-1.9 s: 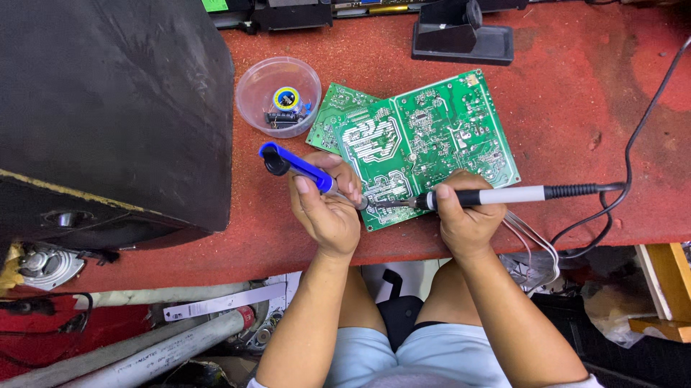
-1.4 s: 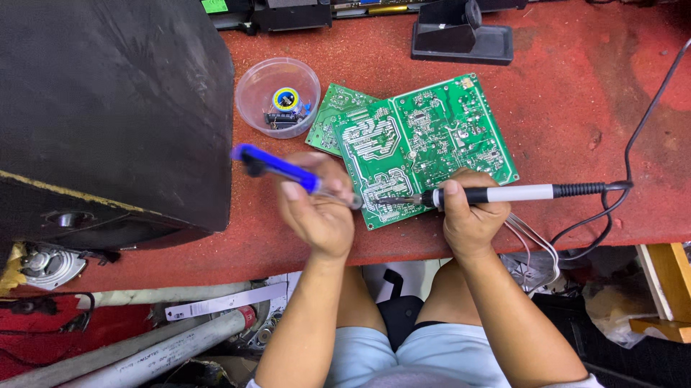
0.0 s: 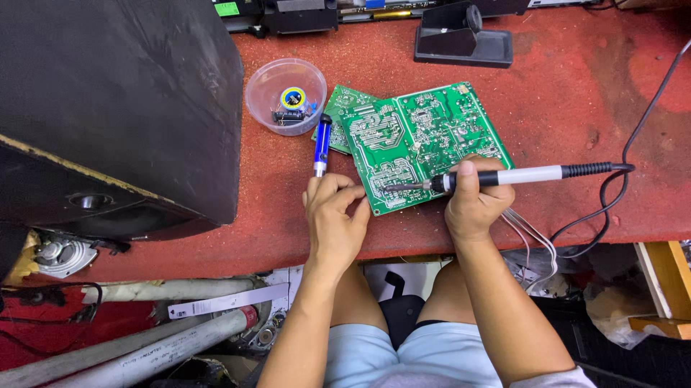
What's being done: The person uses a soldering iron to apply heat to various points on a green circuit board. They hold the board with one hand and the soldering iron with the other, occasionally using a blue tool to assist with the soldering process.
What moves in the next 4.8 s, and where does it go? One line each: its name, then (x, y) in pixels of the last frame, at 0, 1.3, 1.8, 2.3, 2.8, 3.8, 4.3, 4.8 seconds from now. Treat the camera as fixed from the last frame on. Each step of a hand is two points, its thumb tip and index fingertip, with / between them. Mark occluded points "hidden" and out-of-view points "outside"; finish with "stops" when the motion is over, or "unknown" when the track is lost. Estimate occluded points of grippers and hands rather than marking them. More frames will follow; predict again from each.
black and white soldering iron: (505, 177) (555, 179) (562, 156) (553, 147) (538, 137) (577, 136) (571, 139) (563, 149)
blue and silver desoldering pump: (321, 164) (344, 168) stops
large green circuit board: (425, 147) (451, 134) (437, 129) (431, 129) (419, 122) (428, 121) stops
left hand: (366, 201)/(367, 194) (442, 179)/(439, 172) (435, 170)/(427, 165) (430, 167)/(426, 180) (416, 152)/(411, 159) (407, 160)/(401, 155) (404, 160)/(398, 153) (399, 162)/(394, 155)
right hand: (469, 161)/(464, 172) (516, 152)/(524, 130) (527, 120)/(534, 108) (521, 107)/(526, 96) (501, 97)/(507, 89) (566, 118)/(534, 132) (558, 116)/(527, 130) (549, 125)/(519, 138)

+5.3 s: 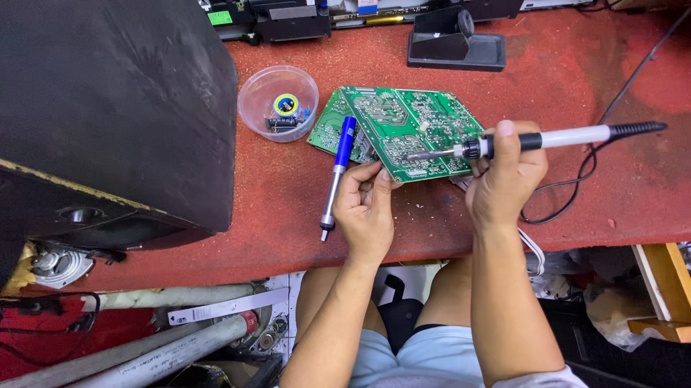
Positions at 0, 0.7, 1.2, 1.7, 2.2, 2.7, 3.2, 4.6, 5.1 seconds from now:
black and white soldering iron: (538, 140) (507, 156) (526, 155) (524, 156) (520, 157) (519, 157) (521, 157) (519, 151) (514, 151)
left hand: (384, 173)/(380, 166) (371, 178)/(374, 175) (379, 179)/(370, 172) (375, 177)/(375, 170) (373, 179)/(375, 175) (375, 184)/(372, 179) (373, 184)/(367, 174) (370, 187)/(375, 178) (367, 185)/(371, 179)
right hand: (507, 122)/(497, 136) (461, 144)/(472, 145) (501, 138)/(495, 150) (494, 140)/(493, 152) (485, 138)/(484, 154) (483, 140)/(483, 153) (492, 140)/(488, 157) (491, 132)/(485, 152) (487, 134)/(481, 153)

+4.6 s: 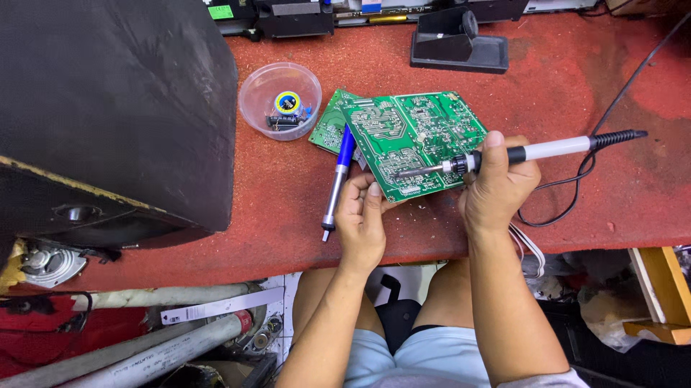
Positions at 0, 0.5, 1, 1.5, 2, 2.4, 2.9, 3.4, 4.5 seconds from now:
black and white soldering iron: (524, 153) (519, 153) (528, 154) (536, 141) (532, 138) (517, 142) (510, 144) (508, 141) (528, 137)
large green circuit board: (417, 143) (415, 144) (419, 147) (421, 147) (415, 145) (415, 144) (413, 144) (411, 143) (407, 126)
left hand: (374, 187)/(378, 179) (370, 185)/(374, 179) (388, 194)/(381, 189) (382, 198)/(388, 200) (382, 197)/(385, 189) (381, 201)/(378, 199) (375, 201)/(375, 201) (376, 201)/(376, 200) (416, 164)/(413, 160)
right hand: (496, 134)/(489, 153) (492, 136)/(485, 155) (503, 135)/(496, 154) (523, 134)/(497, 147) (519, 129)/(496, 144) (497, 129)/(482, 146) (489, 132)/(476, 149) (490, 129)/(481, 148) (505, 116)/(492, 113)

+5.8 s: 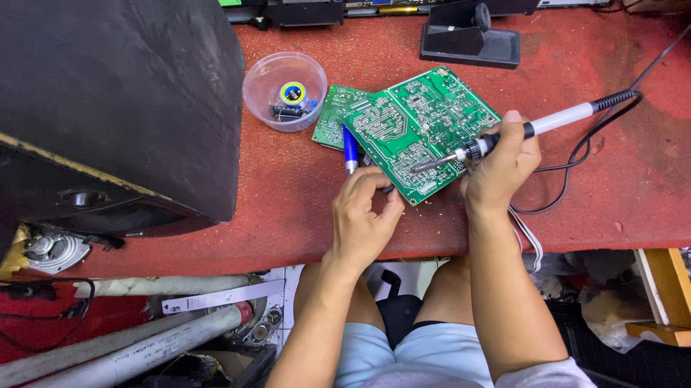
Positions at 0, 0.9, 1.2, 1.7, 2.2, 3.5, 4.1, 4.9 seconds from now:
black and white soldering iron: (529, 129) (526, 133) (527, 135) (494, 144) (534, 181) (539, 149) (550, 150) (475, 193)
large green circuit board: (424, 134) (424, 134) (425, 135) (421, 138) (427, 138) (441, 97) (445, 92) (428, 123)
small black electronic component: (388, 190) (388, 192) (389, 194) (382, 200) hidden (444, 132) (444, 123) (391, 170)
left hand: (392, 189)/(389, 186) (392, 192)/(390, 190) (393, 193)/(390, 192) (386, 204)/(381, 199) (385, 200)/(380, 197) (451, 128)/(446, 125) (450, 122)/(445, 111) (402, 165)/(397, 164)
right hand: (516, 116)/(494, 134) (510, 118)/(491, 139) (509, 121)/(493, 141) (435, 141)/(453, 153) (500, 158)/(502, 155) (488, 120)/(542, 94) (501, 117)/(553, 99) (428, 179)/(467, 148)

